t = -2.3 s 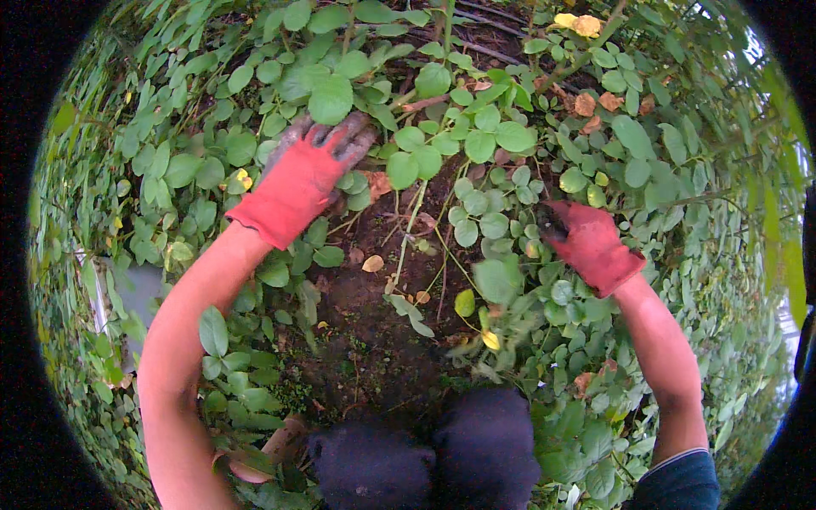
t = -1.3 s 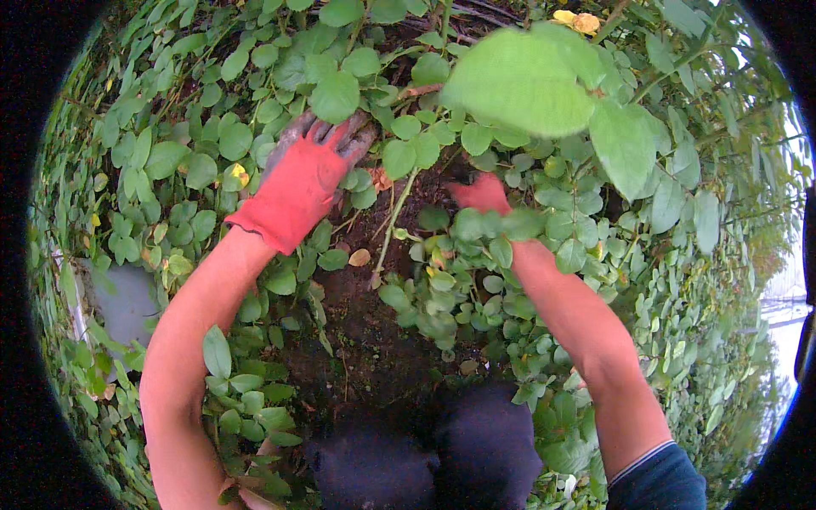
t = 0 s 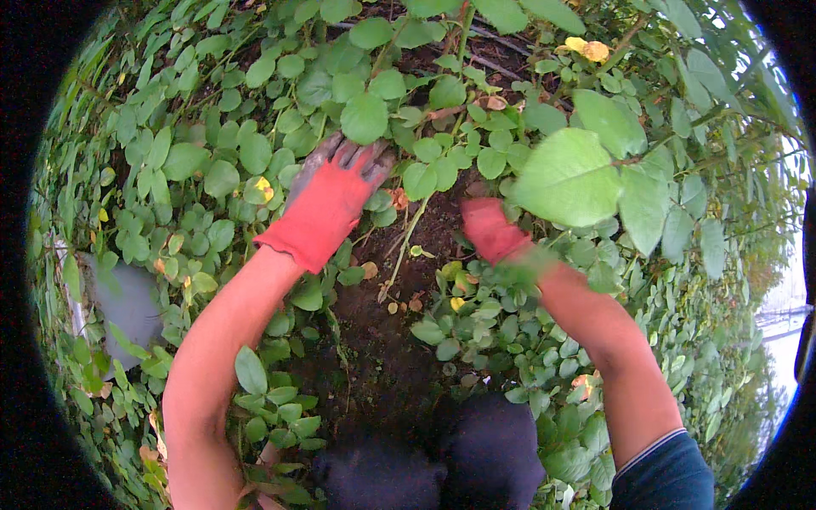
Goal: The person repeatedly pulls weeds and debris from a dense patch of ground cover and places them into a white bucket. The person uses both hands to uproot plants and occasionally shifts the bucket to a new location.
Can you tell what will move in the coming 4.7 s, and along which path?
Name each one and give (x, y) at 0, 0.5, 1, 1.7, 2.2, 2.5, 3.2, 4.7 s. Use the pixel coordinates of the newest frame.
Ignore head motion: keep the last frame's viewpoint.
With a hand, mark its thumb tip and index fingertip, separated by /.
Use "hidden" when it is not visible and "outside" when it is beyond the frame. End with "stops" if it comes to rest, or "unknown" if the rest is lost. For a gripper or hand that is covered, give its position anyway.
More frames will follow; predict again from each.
bunch of long-stemmed weeds with white roots: hidden hidden (463, 230) (635, 173) (350, 211) (378, 206) (362, 209) (348, 213)
left hand: (358, 207)/(389, 157) (357, 202)/(388, 160) (368, 190)/(390, 161) (388, 225)/(332, 175) (456, 240)/(420, 206) (315, 157)/(297, 144) (306, 165)/(302, 137) (270, 146)/(264, 123)
right hand: (471, 231)/(470, 227) (480, 245)/(480, 236) (470, 243)/(472, 231) (588, 199)/(597, 166) (380, 200)/(369, 195) (388, 199)/(385, 198) (375, 208)/(365, 202) (368, 218)/(351, 206)

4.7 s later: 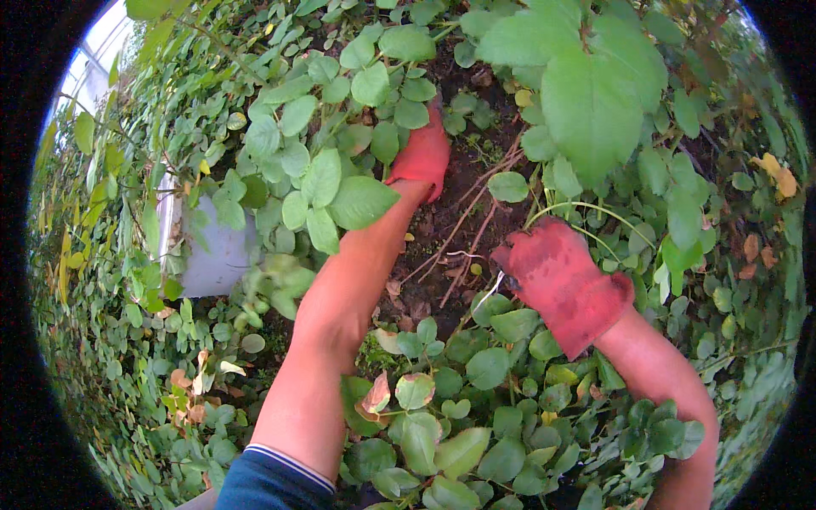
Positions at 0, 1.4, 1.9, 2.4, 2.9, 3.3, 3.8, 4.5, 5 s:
bunch of long-stemmed weeds with white roots: (505, 268) (513, 268) (518, 270) (494, 273) (448, 253) (460, 224) (424, 378) (526, 323) (475, 365)
left hand: (438, 151)/(437, 125) (469, 206)/(479, 173) (422, 221)/(428, 191) (467, 262)/(471, 248) (351, 282)/(355, 265) (316, 330)/(314, 307) (357, 364)/(365, 344) (474, 299)/(524, 299) (432, 328)/(446, 336)
right hand: (523, 281)/(511, 261) (527, 285)/(512, 259) (528, 281)/(511, 257) (512, 272)/(500, 256) (476, 258)/(465, 244) (462, 271)/(460, 265) (481, 473)/(474, 417) (559, 364)/(554, 300) (657, 171)/(663, 165)

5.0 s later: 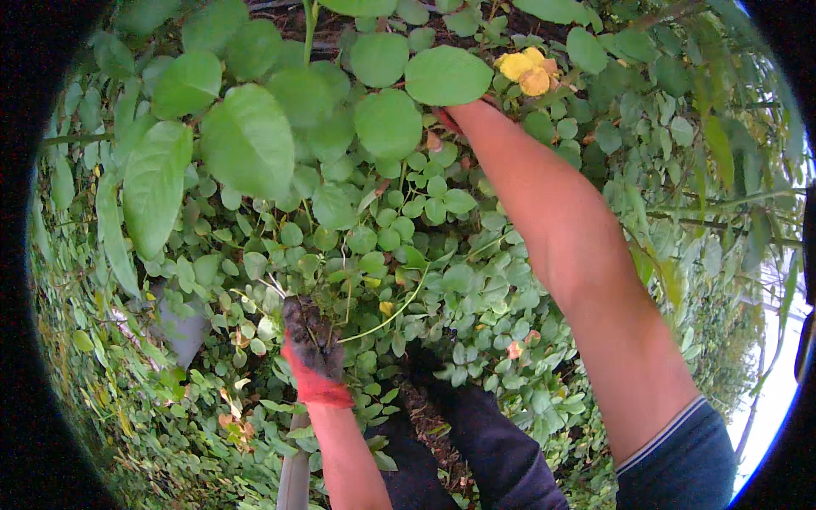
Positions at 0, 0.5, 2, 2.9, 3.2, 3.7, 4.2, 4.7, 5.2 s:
white bucket: (166, 328) (166, 328) (166, 328) (149, 336) (173, 313) stops
bunch of long-stemmed weeds with white roots: (319, 312) (309, 347) (147, 415) hidden hidden hidden hidden hidden hidden
left hand: (287, 308)/(296, 308) (268, 352)/(278, 344) (127, 418)/(128, 399) (147, 406)/(152, 406) (230, 406)/(234, 409) (351, 342)/(359, 349) (342, 378)/(355, 380) (388, 323)/(381, 327) (398, 328)/(393, 328)
right hand: (424, 83)/(432, 71) (427, 108)/(432, 100) (337, 425)/(320, 399) (308, 375)/(300, 359) (256, 393)/(252, 379) (272, 324)/(273, 314) (312, 279)/(302, 282) (326, 273)/(323, 271) (318, 315)/(314, 319)

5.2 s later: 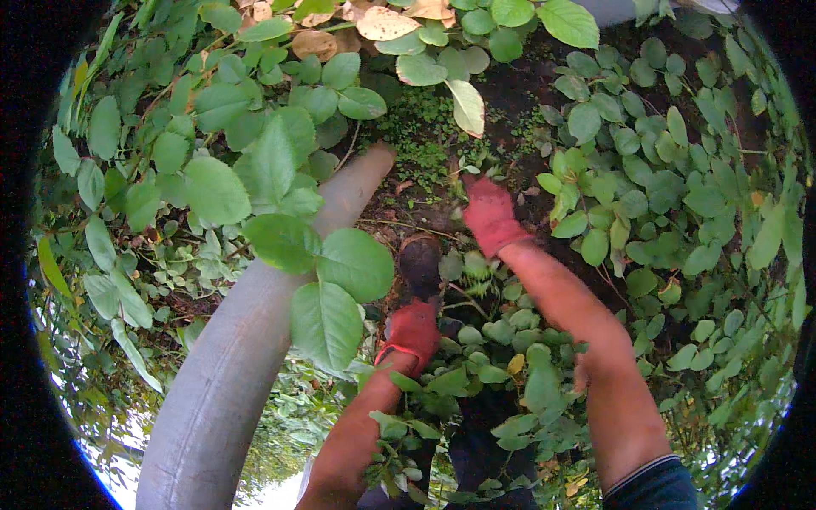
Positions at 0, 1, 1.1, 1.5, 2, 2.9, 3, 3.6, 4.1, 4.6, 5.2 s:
clump of small green weeds: (440, 153) (414, 135) (426, 152) (457, 145) (491, 138) (421, 180) (419, 208) (521, 105) (497, 149) (472, 194) (535, 146)
left hand: (435, 328)/(430, 310) (461, 324)/(440, 299) (462, 322)/(439, 297) (464, 319)/(448, 289) (461, 318)/(442, 296) (457, 320)/(442, 293) (461, 316)/(446, 290) (460, 315)/(444, 289) (459, 312)/(446, 290) (453, 315)/(438, 290) (456, 315)/(442, 295)
right hand: (469, 202)/(461, 185) (423, 145)/(418, 132) (434, 153)/(425, 139) (395, 125)/(394, 118) (481, 161)/(481, 144) (428, 204)/(419, 189) (452, 206)/(443, 196) (526, 122)/(529, 105) (496, 80)/(498, 66) (497, 209)/(493, 192) (531, 202)/(527, 183)

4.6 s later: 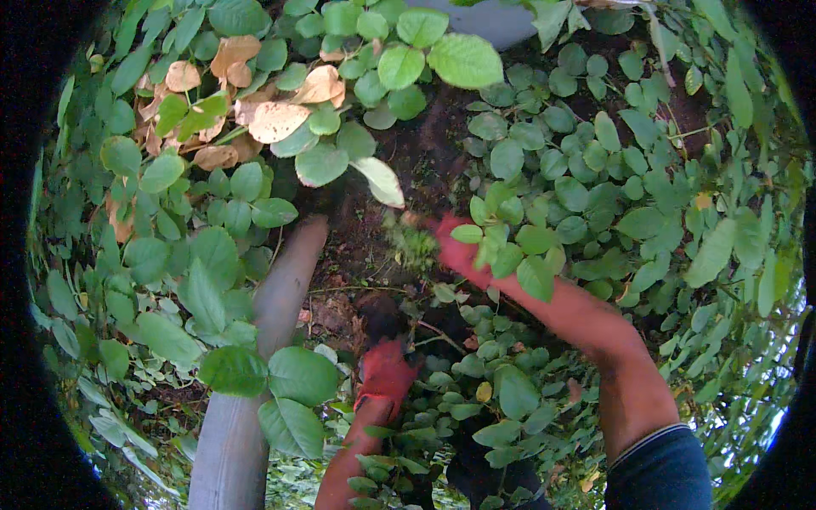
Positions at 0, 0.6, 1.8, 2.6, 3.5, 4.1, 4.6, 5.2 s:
clump of small green weeds: (412, 242) (465, 179) (443, 228) (525, 153) outside stops
left hand: (420, 361)/(401, 341) (423, 361)/(405, 345) (422, 366)/(402, 355) (412, 353)/(389, 330) (439, 363)/(387, 296) (223, 142)/(211, 169) (234, 384)/(231, 376) (146, 319)/(145, 310)
right hand: (439, 252)/(432, 236) (471, 236)/(464, 218) (456, 253)/(439, 235) (522, 215)/(537, 141) unknown

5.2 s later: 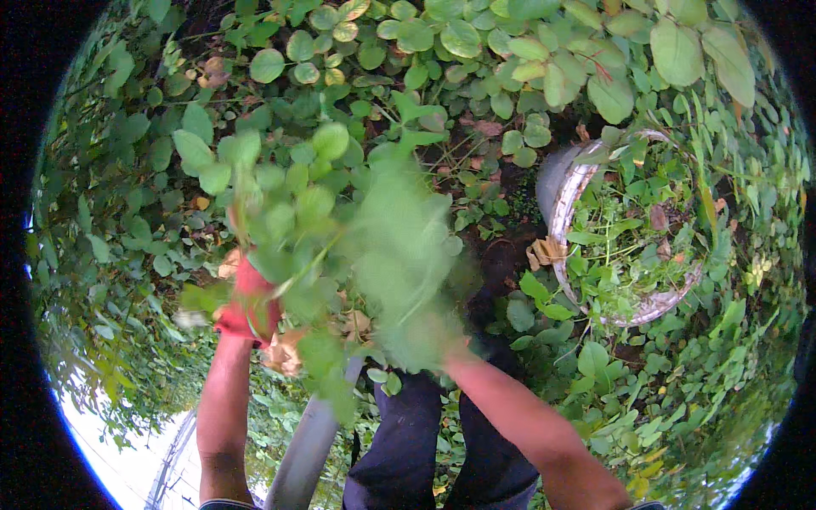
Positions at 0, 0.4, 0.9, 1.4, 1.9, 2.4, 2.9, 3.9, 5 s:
left hand: (282, 273)/(280, 263) (412, 263)/(412, 245) (447, 219)/(464, 198) (408, 208)/(407, 199) (411, 220)/(413, 210) (406, 229)/(409, 216) (406, 231)/(411, 215) (407, 221)/(412, 200) (404, 146)/(397, 138)
right hand: (397, 336)/(391, 317) (488, 223)/(497, 206) (439, 203)/(440, 192) (450, 171)/(449, 158) (439, 146)/(448, 135) (436, 166)/(438, 145) (422, 160)/(425, 136) (462, 160)/(463, 148) (483, 101)/(490, 86)

